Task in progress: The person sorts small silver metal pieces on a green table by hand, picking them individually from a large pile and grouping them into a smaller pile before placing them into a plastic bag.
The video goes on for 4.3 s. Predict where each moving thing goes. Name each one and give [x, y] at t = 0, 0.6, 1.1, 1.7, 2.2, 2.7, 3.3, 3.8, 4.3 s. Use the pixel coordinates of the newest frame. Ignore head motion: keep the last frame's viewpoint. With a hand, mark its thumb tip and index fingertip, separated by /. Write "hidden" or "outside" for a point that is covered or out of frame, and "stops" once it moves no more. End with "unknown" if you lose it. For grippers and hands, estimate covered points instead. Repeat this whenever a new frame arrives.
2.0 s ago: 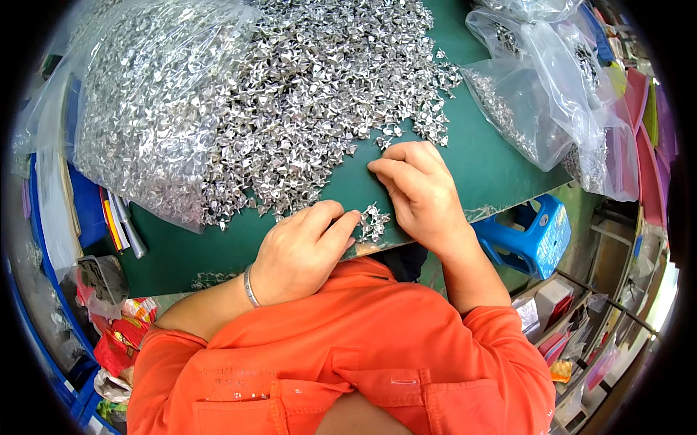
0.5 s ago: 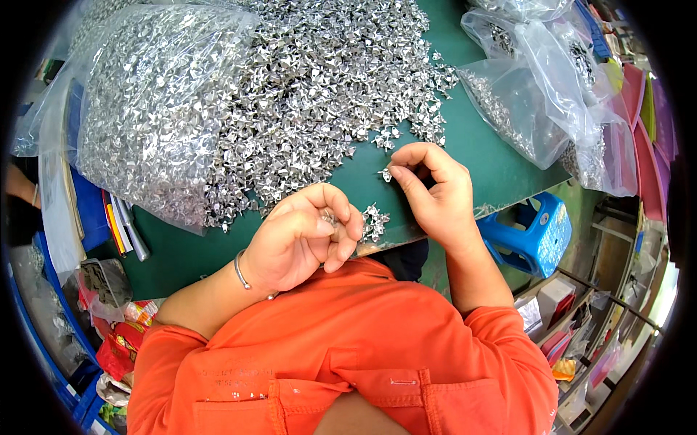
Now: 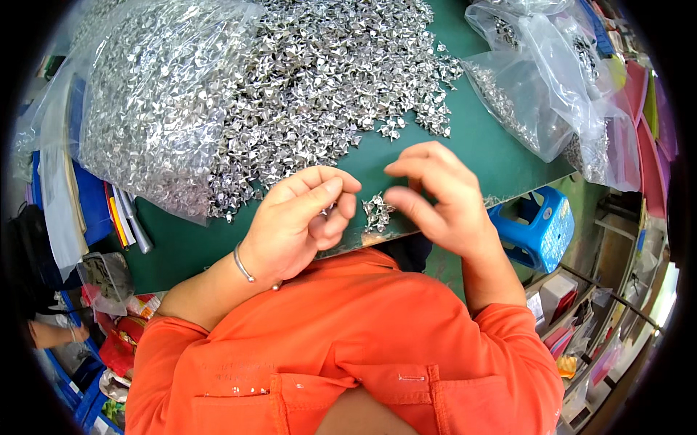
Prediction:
handful of silver metal pieces: [377, 212] [360, 215] [347, 227] stops
small silver metal piece: hidden hidden [386, 131] [413, 168] [395, 197] hidden hidden hidden hidden
left hand: [332, 176]/[358, 182] [343, 175]/[378, 195] [359, 194]/[373, 216] [359, 194]/[373, 218] [355, 190]/[380, 213] [354, 190]/[382, 213] [355, 193]/[379, 215] stops
right hand: [386, 207]/[388, 179] [373, 208]/[373, 182] [394, 142]/[396, 129] [438, 157]/[433, 148] [400, 192]/[399, 181] [393, 156]/[389, 139] [410, 167]/[411, 155] [424, 167]/[421, 159] [411, 176]/[414, 165]

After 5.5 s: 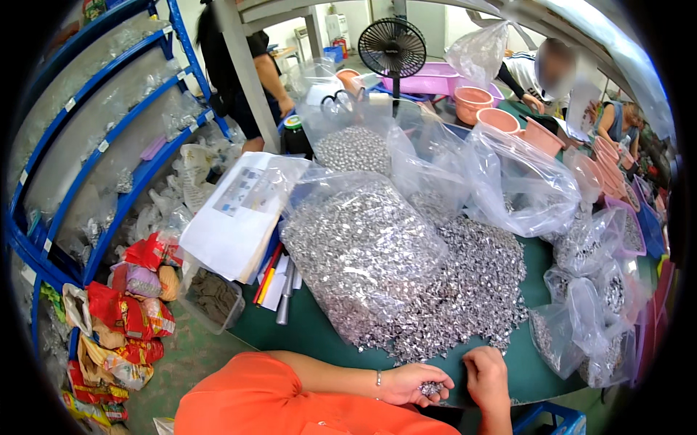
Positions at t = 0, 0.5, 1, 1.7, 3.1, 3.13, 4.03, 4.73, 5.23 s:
small silver metal piece: hidden hidden hidden hidden hidden hidden [461, 358] [465, 359] [610, 322]
right hand: [468, 361]/[470, 357] [457, 353]/[454, 339] [478, 361]/[476, 353] [459, 351]/[462, 348] [466, 358]/[466, 354] [466, 359]/[466, 356] [462, 362]/[466, 359] [469, 363]/[477, 350] [610, 325]/[613, 320]

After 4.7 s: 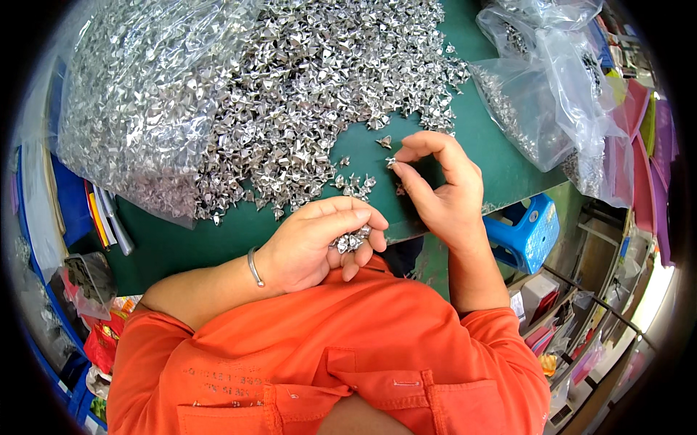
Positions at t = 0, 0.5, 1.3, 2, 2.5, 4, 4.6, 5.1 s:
small silver metal piece: [390, 162] [603, 118] hidden hidden hidden hidden hidden hidden
small silver metal piece: hidden hidden hidden hidden hidden [414, 156] [428, 163] [390, 226]
left hand: [360, 205]/[378, 224] [354, 206]/[371, 223] [358, 206]/[376, 224] [359, 206]/[377, 223] [357, 205]/[375, 223] [357, 205]/[377, 223] [354, 205]/[376, 224] [364, 201]/[395, 227]
right hand: [399, 166]/[404, 145] [603, 122]/[607, 118] [429, 169]/[421, 159] [434, 143]/[432, 136] [415, 159]/[414, 151] [429, 157]/[427, 151] [454, 158]/[453, 151] [406, 221]/[406, 220]

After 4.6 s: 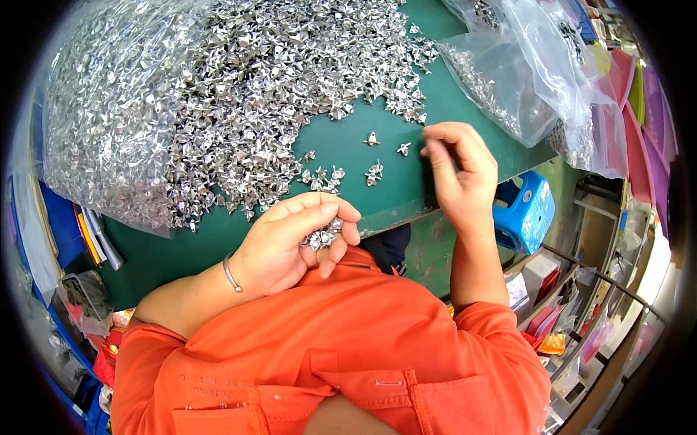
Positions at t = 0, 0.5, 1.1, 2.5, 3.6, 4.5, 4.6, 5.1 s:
handful of silver metal pieces: [322, 234] [341, 240] [343, 244] [343, 241] [341, 245] [341, 245] [344, 242] [345, 229]
small silver metal piece: [403, 149] [366, 218] hidden hidden hidden hidden hidden hidden
left hand: [327, 200]/[352, 217] [338, 195]/[374, 219] [353, 211]/[372, 226] [347, 203]/[376, 229] [347, 207]/[367, 232] [352, 214]/[368, 229] [355, 212]/[371, 228] [355, 204]/[371, 218]
right hand: [431, 142]/[428, 134] [382, 212]/[381, 211] [400, 155]/[401, 147] [380, 150]/[374, 143] [391, 142]/[375, 124] [374, 147]/[374, 136] [375, 150]/[380, 146] [384, 138]/[386, 130]

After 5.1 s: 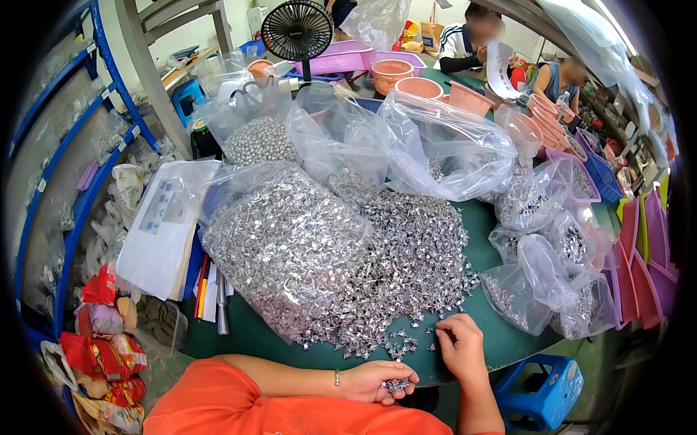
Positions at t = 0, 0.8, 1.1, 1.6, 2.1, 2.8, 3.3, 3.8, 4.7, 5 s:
right hand: [437, 332]/[440, 327] [445, 341]/[450, 333] [465, 335]/[466, 331] [446, 343]/[454, 334] [446, 341]/[448, 332] [450, 330]/[456, 325] [425, 365]/[424, 359] [426, 336]/[430, 333] stops

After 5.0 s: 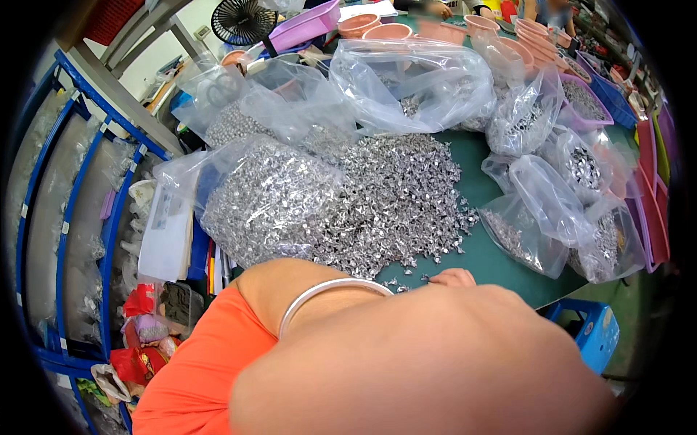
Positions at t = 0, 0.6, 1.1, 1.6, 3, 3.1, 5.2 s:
handful of silver metal pieces: hidden hidden [410, 265] [408, 241] [405, 256] [405, 256] [361, 84]

